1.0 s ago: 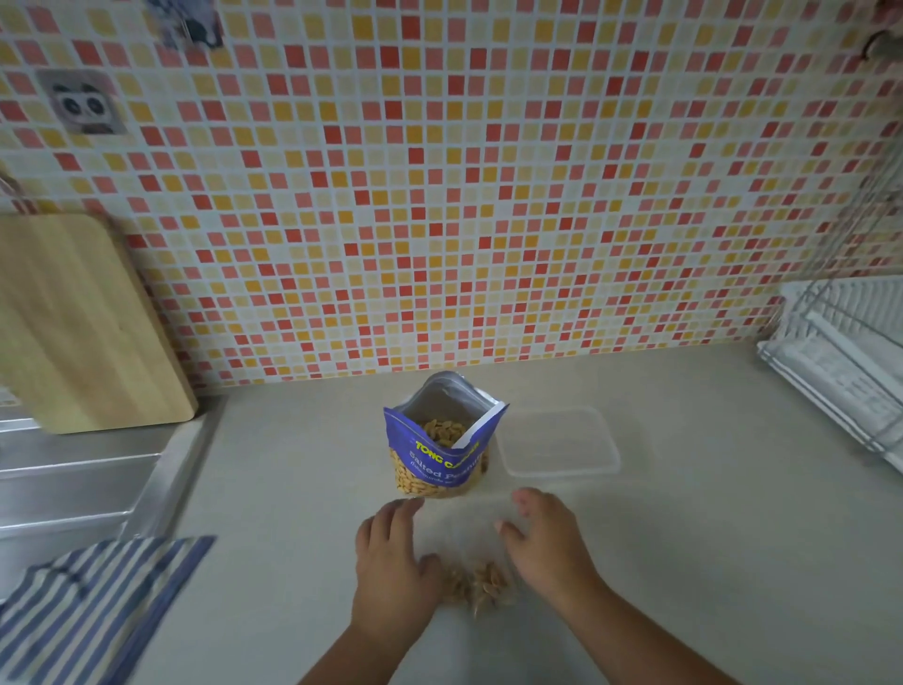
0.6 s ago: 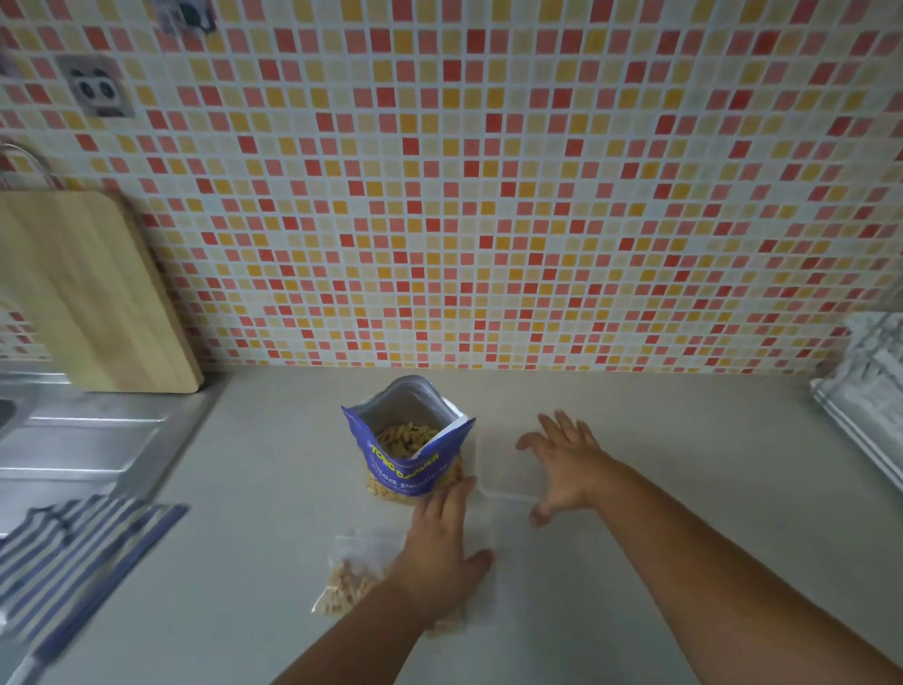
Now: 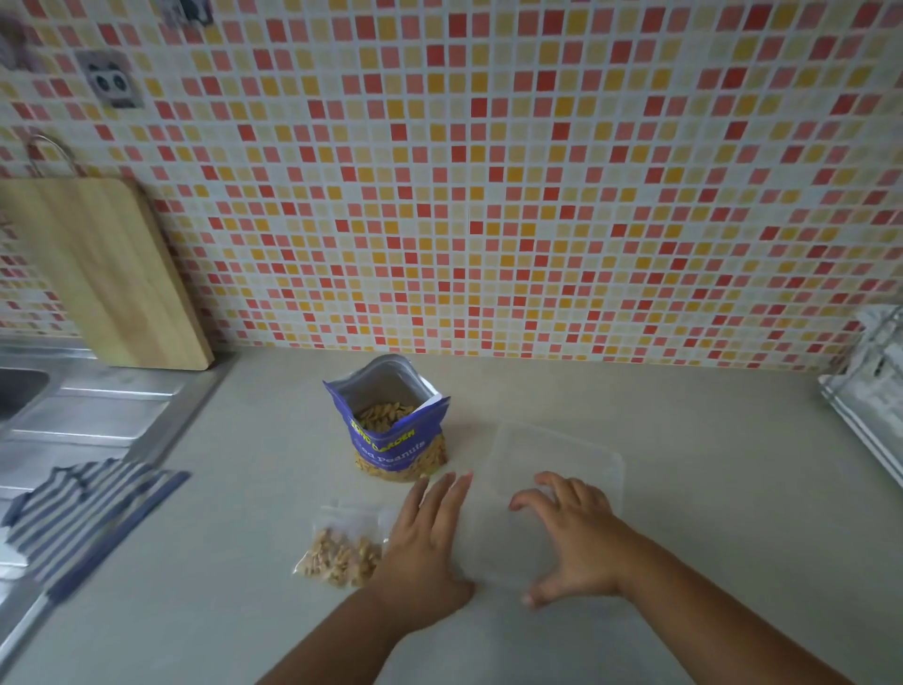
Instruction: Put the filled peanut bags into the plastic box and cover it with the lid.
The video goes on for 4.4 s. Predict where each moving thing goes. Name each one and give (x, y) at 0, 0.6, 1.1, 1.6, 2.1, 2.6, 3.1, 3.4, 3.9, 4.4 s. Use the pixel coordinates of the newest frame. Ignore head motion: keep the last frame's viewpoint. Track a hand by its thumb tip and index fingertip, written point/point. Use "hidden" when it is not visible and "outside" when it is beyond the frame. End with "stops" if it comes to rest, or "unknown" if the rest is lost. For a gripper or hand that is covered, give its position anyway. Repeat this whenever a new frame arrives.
clear plastic box: (539, 520) (560, 484) (514, 561) (527, 570) stops
clear plastic lid: (545, 506) (564, 473) (517, 549) (548, 459) (547, 468) stops
small clear bags of peanuts: (353, 551) (353, 551) (353, 551) (353, 551) (353, 551) (374, 560) (346, 530) (457, 521) (522, 582) (522, 576)
left hand: (473, 594)/(470, 471) (520, 517)/(484, 433) (466, 615)/(442, 525) (469, 626)/(461, 595) (368, 522)/(349, 487) (355, 524)/(346, 529) (332, 499)/(323, 499) (432, 477)/(431, 476) (491, 530)/(491, 523) (495, 594)/(495, 564)
right hand: (527, 599)/(510, 500) (547, 522)/(546, 445) (514, 616)/(496, 512) (526, 488)/(540, 431) (450, 489)/(458, 473) (388, 525)/(389, 504) (368, 496)/(369, 490) (471, 484)/(474, 484) (537, 530)/(534, 529) (534, 560)/(529, 527)

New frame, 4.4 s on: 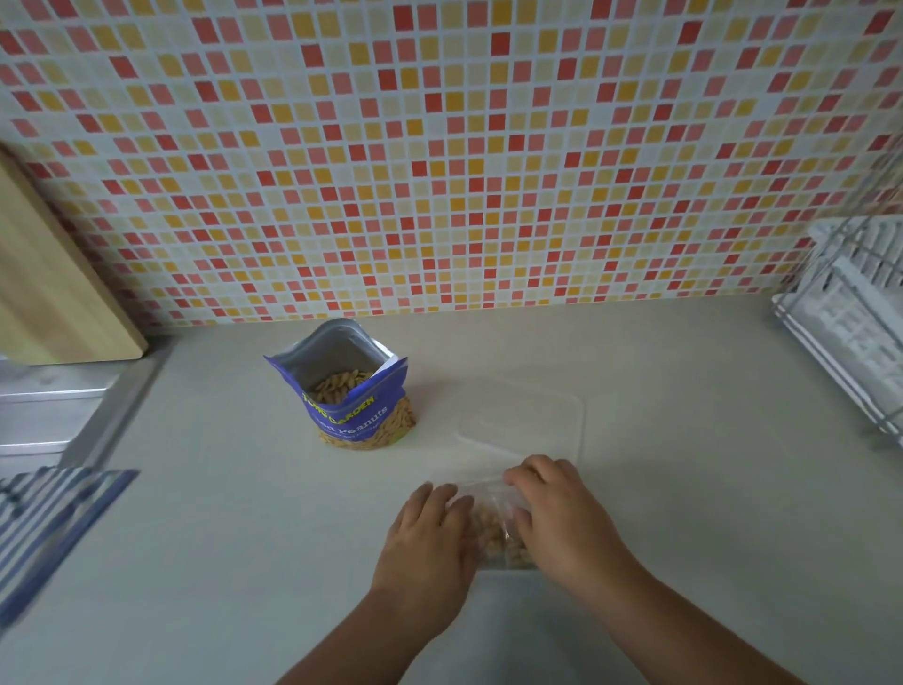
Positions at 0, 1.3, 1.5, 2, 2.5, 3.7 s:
clear plastic box: (505, 530) (497, 521) (496, 521) (496, 527) (492, 527) (488, 448)
clear plastic lid: (519, 421) (501, 406) (490, 408) (498, 516) (494, 516) (487, 437)
left hand: (472, 549)/(471, 520) (473, 577)/(411, 450) (473, 571)/(417, 454) (472, 571)/(415, 458) (472, 578)/(419, 460) (467, 428)/(450, 435)
right hand: (509, 510)/(501, 479) (515, 366)/(509, 355) (501, 366)/(494, 361) (483, 453)/(477, 455) (483, 456)/(471, 450) (504, 414)/(507, 428)

